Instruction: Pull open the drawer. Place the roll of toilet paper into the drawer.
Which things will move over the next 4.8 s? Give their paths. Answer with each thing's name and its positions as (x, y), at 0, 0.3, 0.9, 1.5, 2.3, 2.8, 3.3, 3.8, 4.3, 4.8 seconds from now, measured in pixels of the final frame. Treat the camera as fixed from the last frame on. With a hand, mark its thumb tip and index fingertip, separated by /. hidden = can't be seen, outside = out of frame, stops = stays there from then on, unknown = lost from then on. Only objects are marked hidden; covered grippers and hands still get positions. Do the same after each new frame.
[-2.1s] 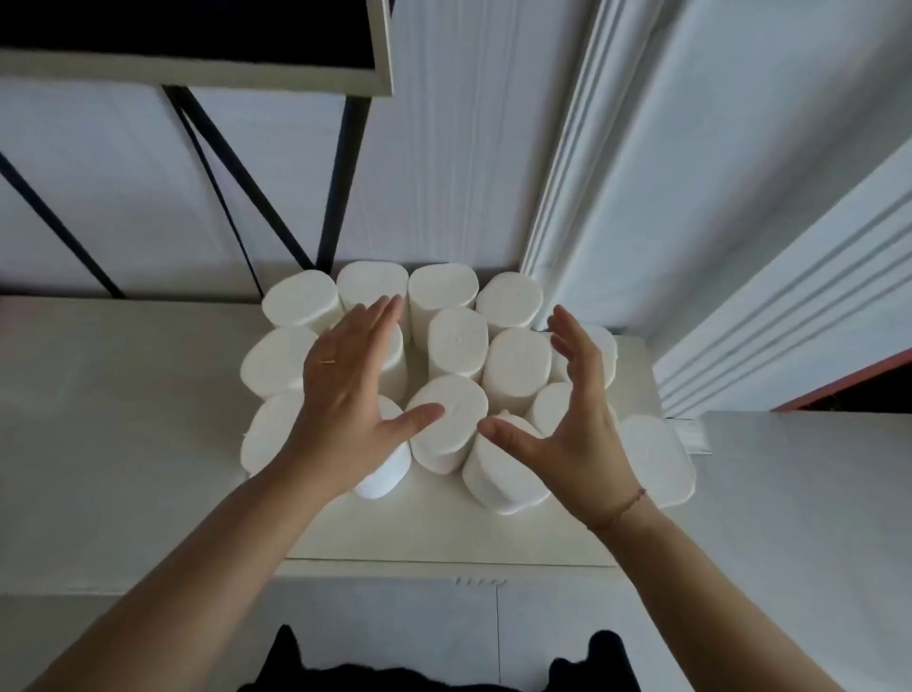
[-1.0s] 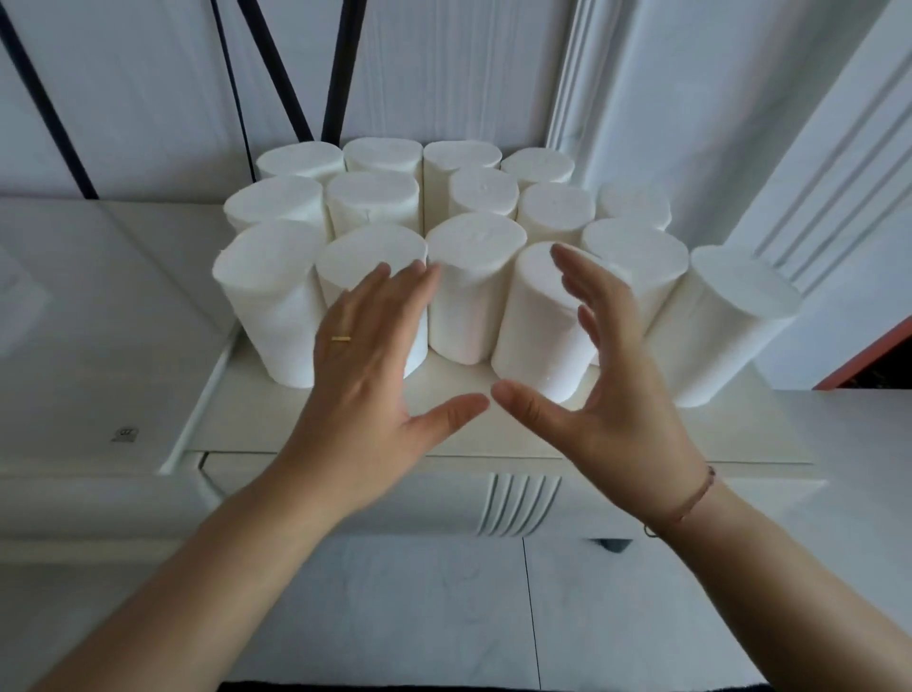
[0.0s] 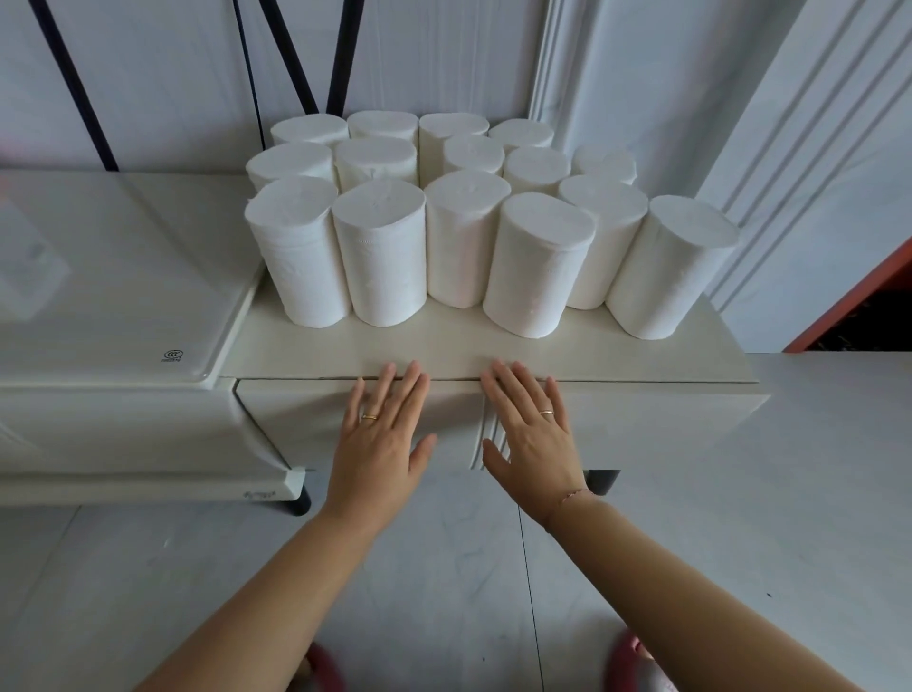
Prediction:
wooden drawer with white front: (484, 425) (479, 425) (480, 425) (492, 440) (508, 448) (504, 487) (508, 526) (511, 552) (510, 548) (493, 549)
left hand: (429, 435)/(422, 374) (439, 429)/(422, 376) (439, 439)/(422, 384) (443, 480)/(423, 417) (395, 502)/(380, 446) (380, 611)/(373, 542) (371, 691)/(376, 638) outside/(370, 681) outside/(371, 687) (318, 503)/(300, 446)
right hand: (483, 434)/(484, 366) (463, 445)/(489, 371) (456, 448)/(489, 377) (463, 490)/(491, 412) (563, 490)/(575, 439) (608, 625)/(591, 524) outside/(603, 609) outside/(613, 663) outside/(611, 662) (408, 394)/(449, 322)

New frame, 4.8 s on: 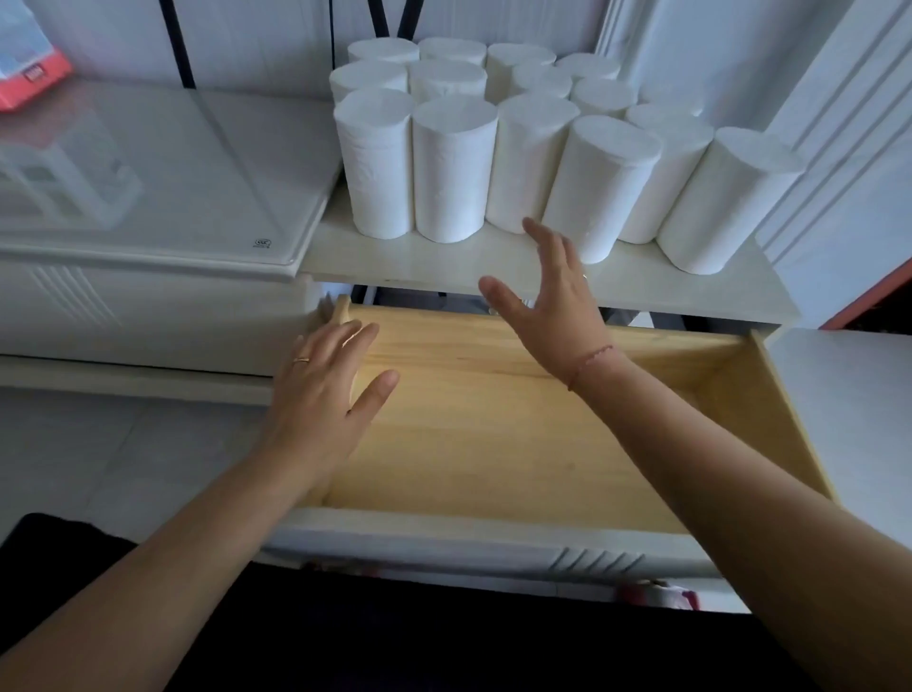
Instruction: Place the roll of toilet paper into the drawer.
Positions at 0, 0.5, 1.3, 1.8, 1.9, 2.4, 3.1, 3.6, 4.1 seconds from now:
white toilet paper roll: (453, 168) (440, 160) (435, 344) (440, 370) (441, 371) (391, 363) (385, 350) (388, 338) (388, 338)
left hand: (397, 364)/(375, 327) (399, 374)/(371, 315) (385, 370)/(364, 316) (382, 368)/(355, 314) (380, 346)/(355, 294) (388, 335)/(374, 291) (393, 340)/(381, 296) (388, 335)/(376, 290) (396, 334)/(384, 293)
right hand: (481, 277)/(520, 220) (407, 161)/(458, 115) (423, 367)/(442, 279) (448, 408)/(448, 307) (456, 403)/(448, 309) (397, 371)/(424, 301) (385, 366)/(402, 306) (356, 221)/(424, 153) (338, 172)/(418, 113)

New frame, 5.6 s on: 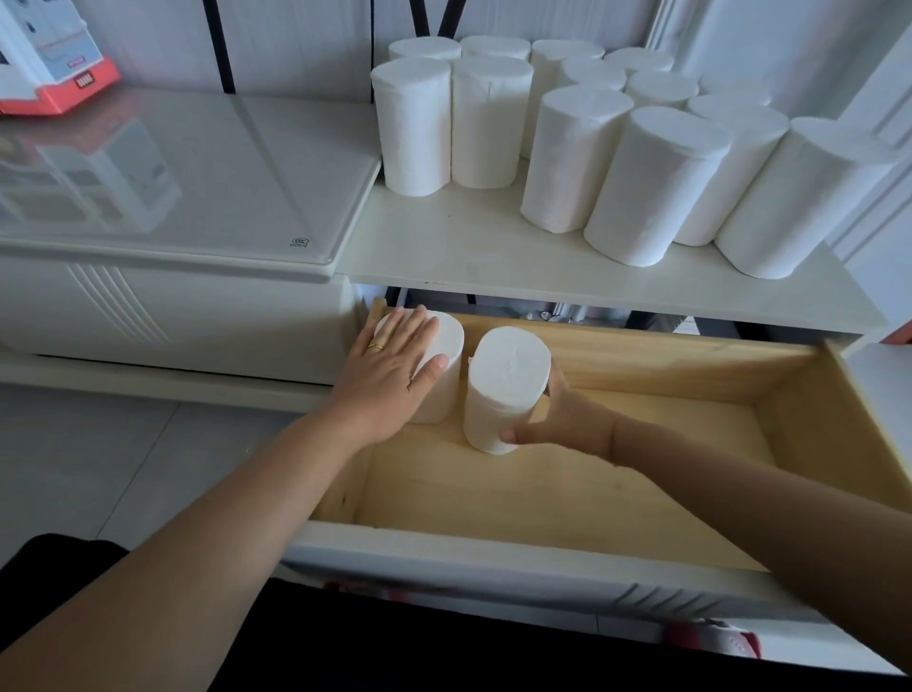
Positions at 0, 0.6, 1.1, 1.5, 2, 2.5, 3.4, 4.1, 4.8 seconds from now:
white toilet paper roll: (504, 388) (466, 438) (427, 426) (426, 415) stops
white toilet paper roll: (656, 185) (656, 185) (656, 185) (656, 185) (656, 185) (656, 185) (625, 193) (593, 236) (511, 384)
right hand: (498, 434)/(520, 351) (473, 404)/(494, 425) (435, 384)/(449, 404) (435, 373)/(451, 398) (426, 375)/(434, 400) (426, 376)/(435, 404) (590, 206)/(659, 183) (556, 273)/(585, 197) (494, 425)/(525, 329)

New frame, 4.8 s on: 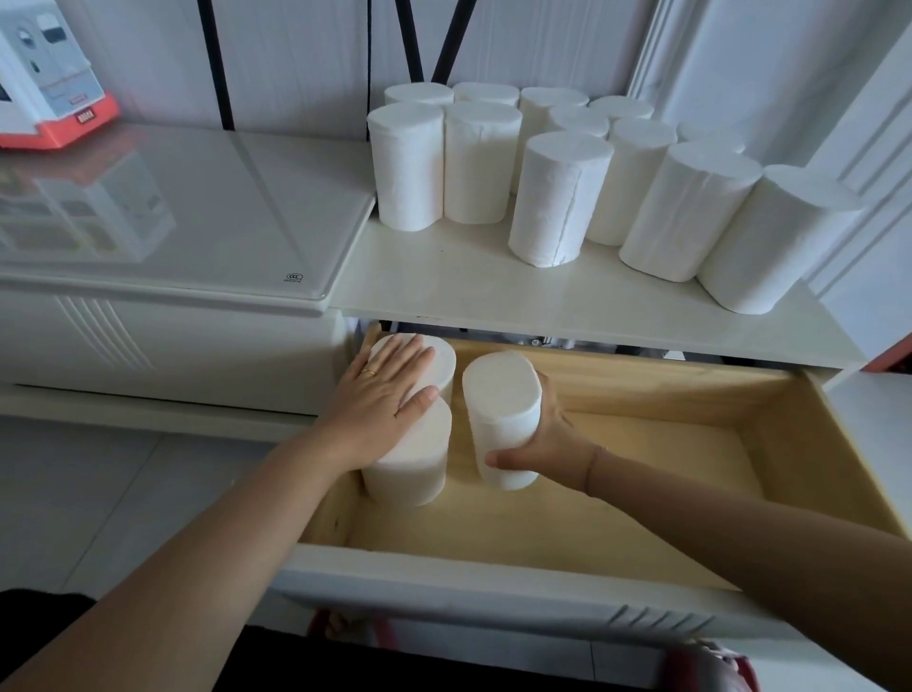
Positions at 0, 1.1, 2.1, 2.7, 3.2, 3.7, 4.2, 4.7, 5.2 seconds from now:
white toilet paper roll: (503, 418) (435, 523) (384, 526) stops
white toilet paper roll: (408, 167) (408, 167) (408, 167) (407, 161) (412, 168) (478, 246) (523, 398) (513, 425) (512, 427)
left hand: (431, 383)/(431, 338) (429, 394)/(429, 345) (425, 356)/(416, 307) (436, 327)/(420, 280) (439, 331)/(421, 282) (453, 367)/(432, 303) (464, 408)/(455, 349) (462, 409)/(456, 348) (470, 406)/(461, 347)
right hand: (486, 459)/(516, 362) (452, 500)/(474, 529) (457, 285)/(466, 296) (397, 189)/(445, 165) (387, 188)/(444, 151) (445, 282)/(500, 221) (507, 442)/(538, 366) (496, 475)/(529, 388) (534, 458)/(499, 362)

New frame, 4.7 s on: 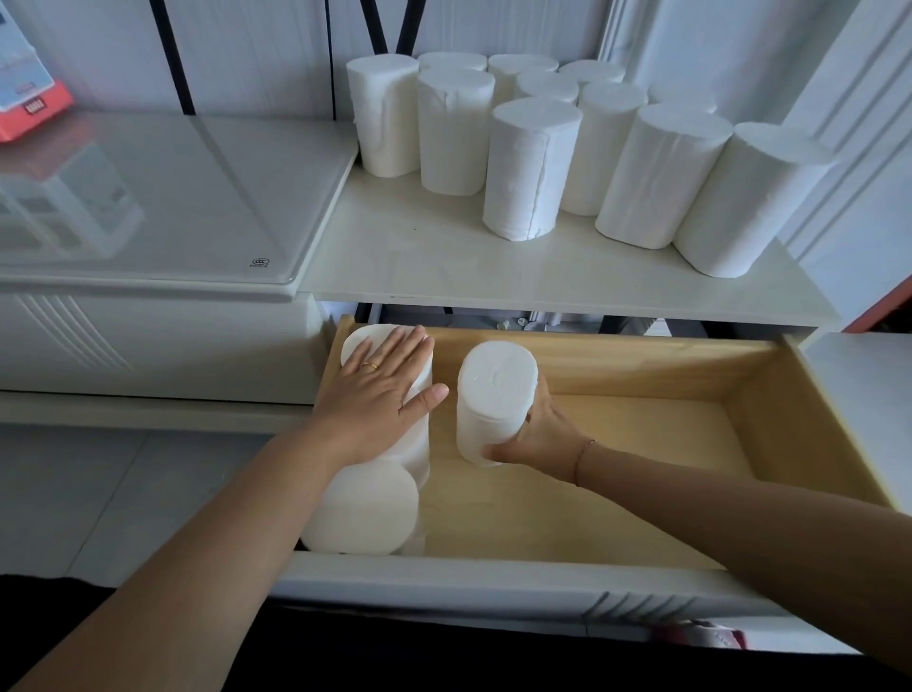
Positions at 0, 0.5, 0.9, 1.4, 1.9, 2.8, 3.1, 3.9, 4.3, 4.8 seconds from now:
white toilet paper roll: (494, 401) (492, 402) (471, 399) (468, 395) (469, 384) (479, 375) stops
white toilet paper roll: (453, 131) (453, 131) (453, 131) (453, 131) (453, 131) (453, 131) (453, 131) (431, 133) (417, 176) (482, 229)
left hand: (438, 386)/(432, 327) (446, 383)/(436, 325) (446, 384)/(437, 324) (457, 390)/(456, 329) (460, 389)/(455, 327) (420, 296)/(399, 244) (428, 302)/(408, 254) (428, 303)/(410, 254) (430, 323)/(408, 264) (469, 386)/(459, 326)
right hand: (480, 451)/(510, 364) (515, 432)/(476, 338) (469, 420)/(491, 344) (469, 409)/(467, 338) (467, 394)/(476, 335) (403, 200)/(433, 160) (408, 120)/(459, 56) (404, 95)/(454, 73) (390, 153)/(441, 118) (455, 204)/(518, 160)

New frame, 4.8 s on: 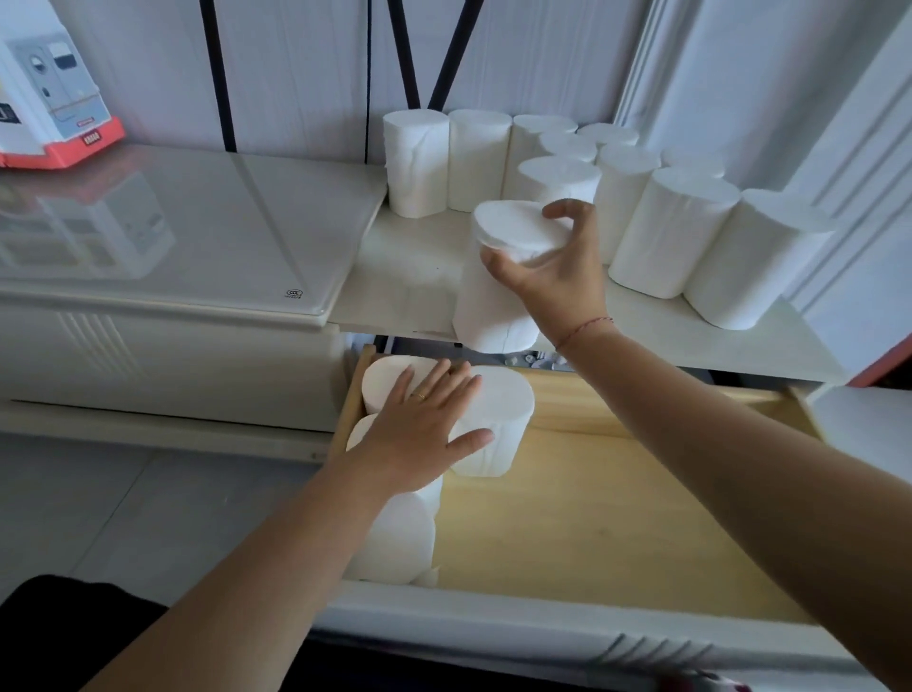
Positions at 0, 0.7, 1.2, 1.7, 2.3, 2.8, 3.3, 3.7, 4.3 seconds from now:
white toilet paper roll: (509, 275) (593, 414) (571, 442) (568, 463) (488, 482) stops
white toilet paper roll: (556, 183) (556, 183) (556, 183) (556, 183) (556, 183) (556, 183) (553, 218) (548, 216) (587, 304)
right hand: (485, 252)/(544, 215) (578, 412)/(622, 348) (562, 459)/(592, 378) (573, 429)/(573, 420) (496, 451)/(499, 471) (522, 382)/(532, 401) (517, 238)/(595, 211) (513, 214)/(576, 196) (559, 328)/(597, 263)

